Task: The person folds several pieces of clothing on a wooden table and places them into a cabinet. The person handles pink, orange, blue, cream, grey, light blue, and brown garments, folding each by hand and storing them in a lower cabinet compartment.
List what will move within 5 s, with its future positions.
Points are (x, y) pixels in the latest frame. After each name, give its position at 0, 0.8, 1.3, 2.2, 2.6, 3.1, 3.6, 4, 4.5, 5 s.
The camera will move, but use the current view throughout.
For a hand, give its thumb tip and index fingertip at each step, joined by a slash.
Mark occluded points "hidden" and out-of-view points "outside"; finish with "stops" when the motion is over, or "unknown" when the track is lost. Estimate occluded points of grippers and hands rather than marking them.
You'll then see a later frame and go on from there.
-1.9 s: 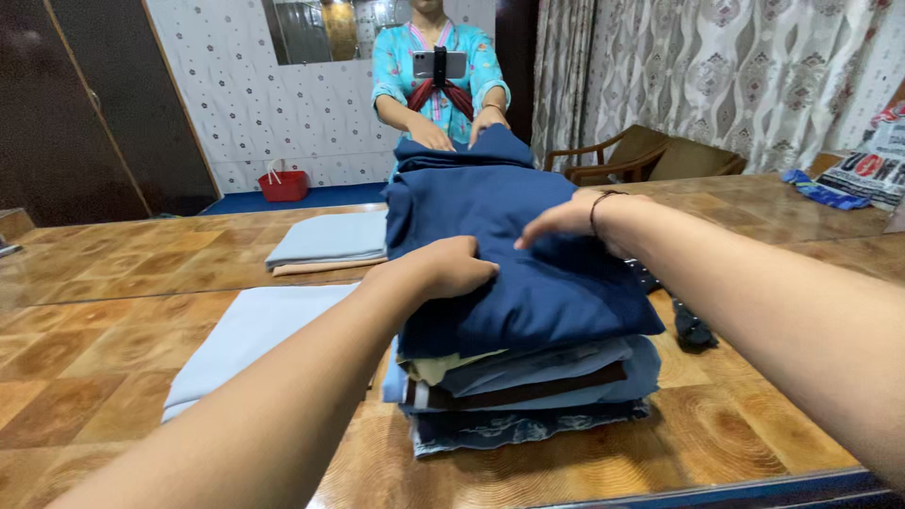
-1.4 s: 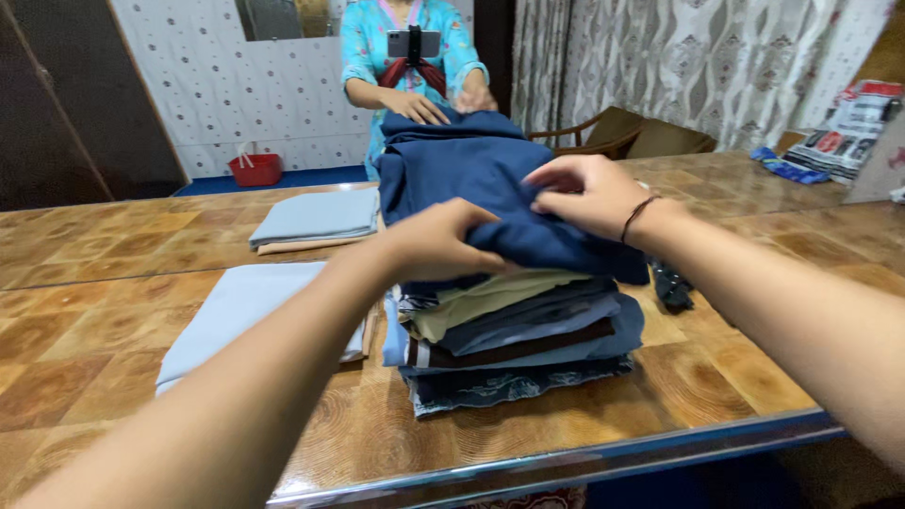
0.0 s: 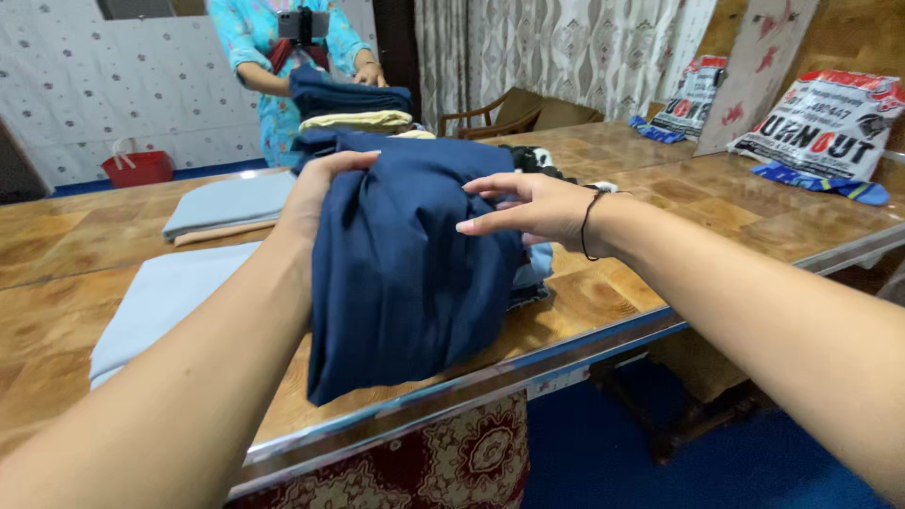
navy blue folded garment: (410, 262) outside outside hidden hidden hidden hidden hidden hidden hidden
left hand: (363, 143)/(389, 158) outside unknown
right hand: (463, 231)/(468, 191) (388, 410)/(338, 387) outside unknown

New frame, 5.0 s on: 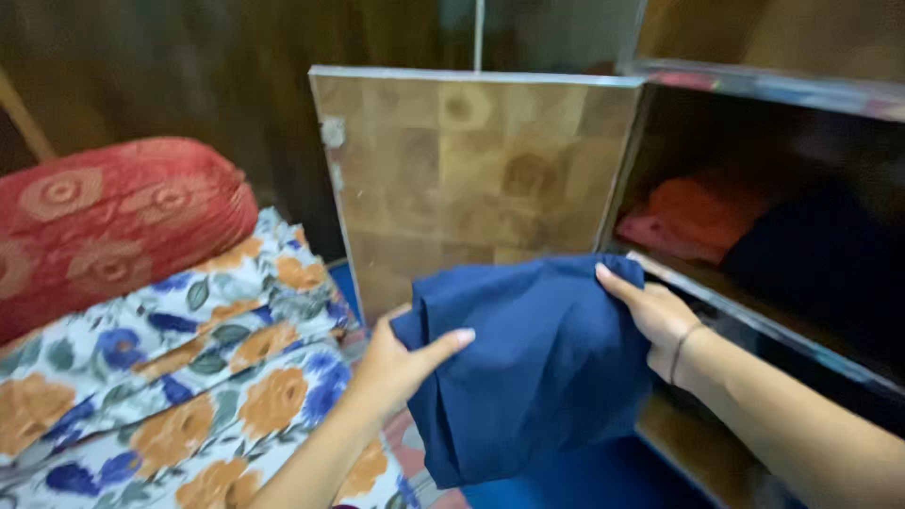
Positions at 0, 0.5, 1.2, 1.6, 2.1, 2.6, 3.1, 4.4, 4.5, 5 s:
navy blue folded garment: (523, 365) (644, 294) (697, 248) (744, 222) (761, 224) (750, 232) (709, 227) hidden hidden hidden
left hand: (469, 325)/(463, 302) (587, 223)/(587, 222) (663, 216)/(675, 209) (744, 143)/(726, 111) (716, 195)/(691, 181) (682, 223)/(679, 201) (658, 263)/(658, 233) outside outside unknown
right hand: (597, 268)/(583, 286) (746, 226)/(716, 253) (741, 256)/(777, 231) (859, 187)/(904, 187) (800, 244)/(896, 256) (824, 294)/(890, 268) (686, 312)/(740, 298) outside outside unknown

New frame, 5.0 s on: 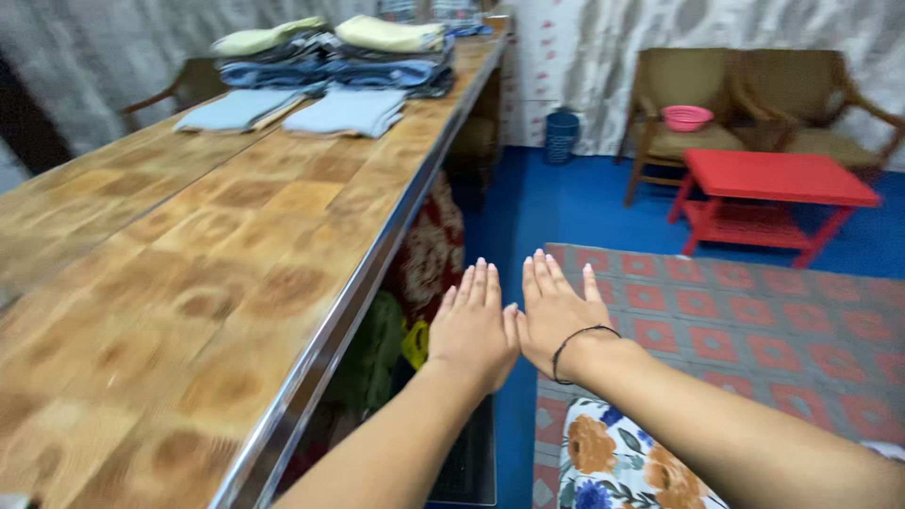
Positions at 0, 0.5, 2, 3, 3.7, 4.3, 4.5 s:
cream folded garment: (389, 34) (389, 34) (389, 34) (379, 58) (404, 54) (400, 44) (392, 19)
left hand: (510, 307)/(487, 266) (561, 223)/(550, 190) (429, 26)/(411, 16) (399, 44)/(371, 34) outside/(398, 7) outside/(406, 5) outside
right hand: (521, 312)/(534, 260) (566, 229)/(584, 196) (432, 30)/(432, 13) (400, 44)/(389, 36) (403, 1)/(394, 20) (414, 2)/(407, 12) outside

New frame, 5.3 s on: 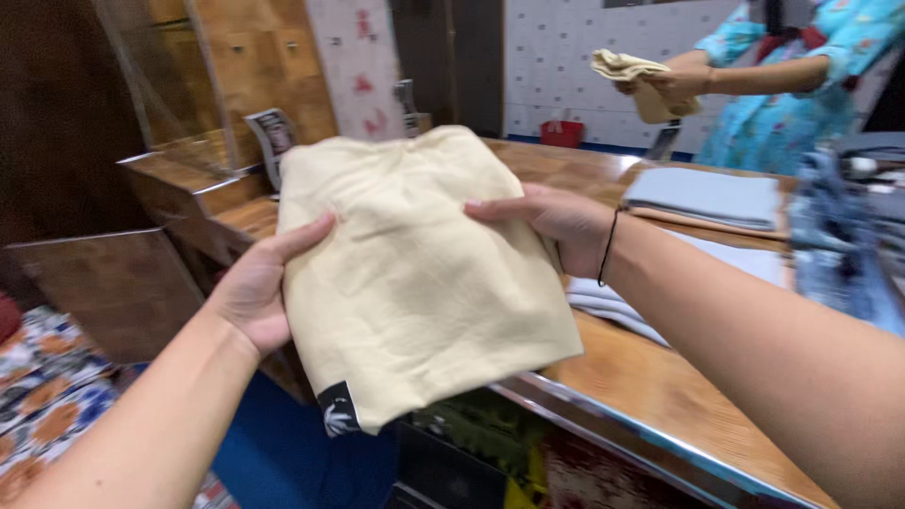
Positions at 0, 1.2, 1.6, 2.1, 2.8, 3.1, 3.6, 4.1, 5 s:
cream folded garment: (417, 276) outside outside (20, 213) (22, 216) (39, 221) (129, 279) (182, 324) (246, 289)
left hand: (330, 215)/(363, 211) outside outside outside/(2, 206) (16, 202)/(44, 216) (37, 211)/(64, 225) (127, 265)/(148, 274) (179, 320)/(196, 318) (243, 280)/(257, 280)
right hand: (469, 209)/(453, 212) outside/(7, 259) (11, 206)/(20, 220) (38, 183)/(55, 193) (51, 201)/(73, 210) (72, 211)/(91, 219) (155, 268)/(168, 272) (203, 305)/(219, 306) (264, 288)/(281, 278)

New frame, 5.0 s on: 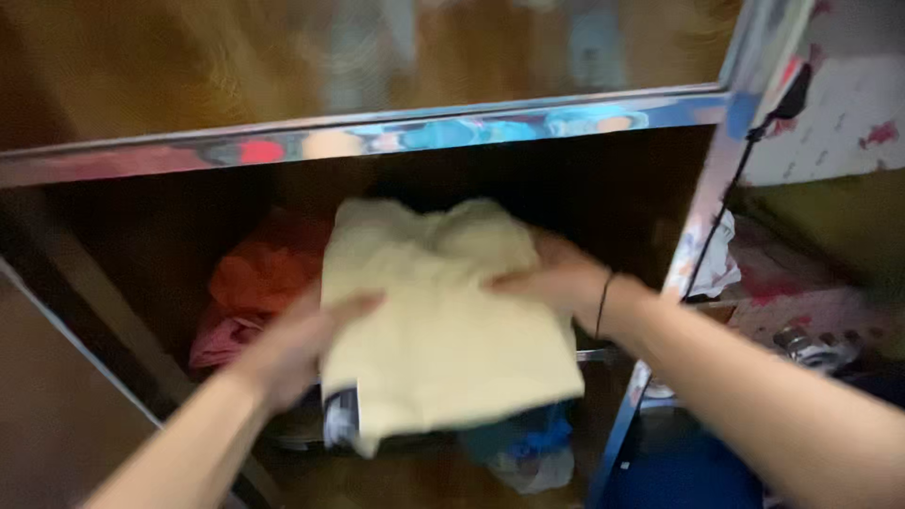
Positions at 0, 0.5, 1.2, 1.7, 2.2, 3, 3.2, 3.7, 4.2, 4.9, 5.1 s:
cream folded garment: (441, 318) (487, 218) (475, 217) (511, 246) (511, 246) hidden hidden hidden hidden hidden hidden
left hand: (374, 299)/(389, 288) (440, 253)/(398, 232) (441, 259)/(412, 244) (553, 475)/(513, 398) outside/(853, 374) outside outside unknown
right hand: (488, 289)/(488, 245) (500, 290)/(531, 226) (500, 275)/(518, 231) outside/(605, 443) outside outside outside unknown

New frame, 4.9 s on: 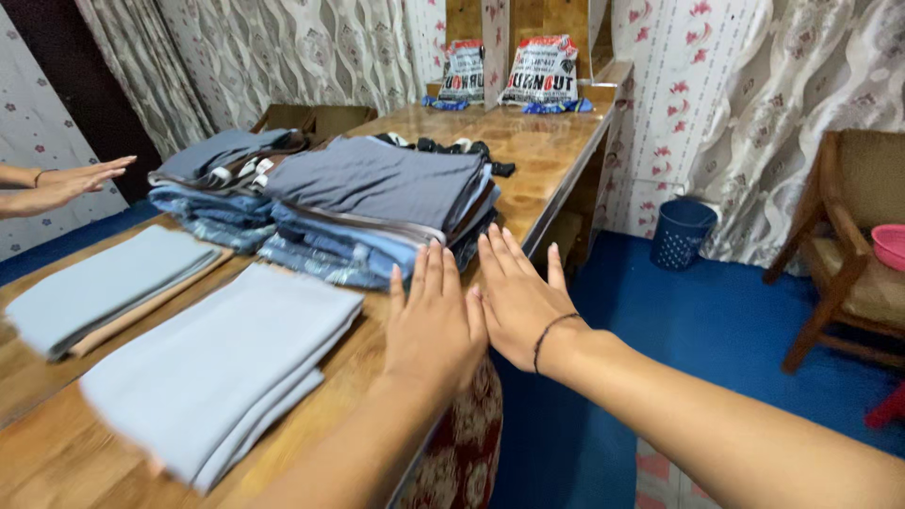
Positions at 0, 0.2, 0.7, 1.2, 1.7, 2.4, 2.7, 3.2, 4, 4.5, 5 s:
grey folded garment: (379, 184) (379, 184) (379, 184) (379, 184) (379, 184) (394, 164) (406, 154) (463, 176) (471, 329) outside hidden
left hand: (474, 292)/(441, 250) (446, 212)/(412, 181) (386, 146)/(358, 131) (365, 159)/(343, 137) (372, 183)/(318, 193) (365, 230)/(356, 243) (367, 236)/(354, 238) (380, 124)/(408, 129) (430, 294)/(387, 326) outside unknown
right hand: (482, 294)/(488, 239) (455, 216)/(464, 172) (392, 148)/(388, 114) (366, 162)/(353, 143) (355, 170)/(346, 145) (433, 237)/(362, 203) (410, 162)/(386, 171) (476, 143)/(435, 160) (485, 260)/(416, 266) outside unknown

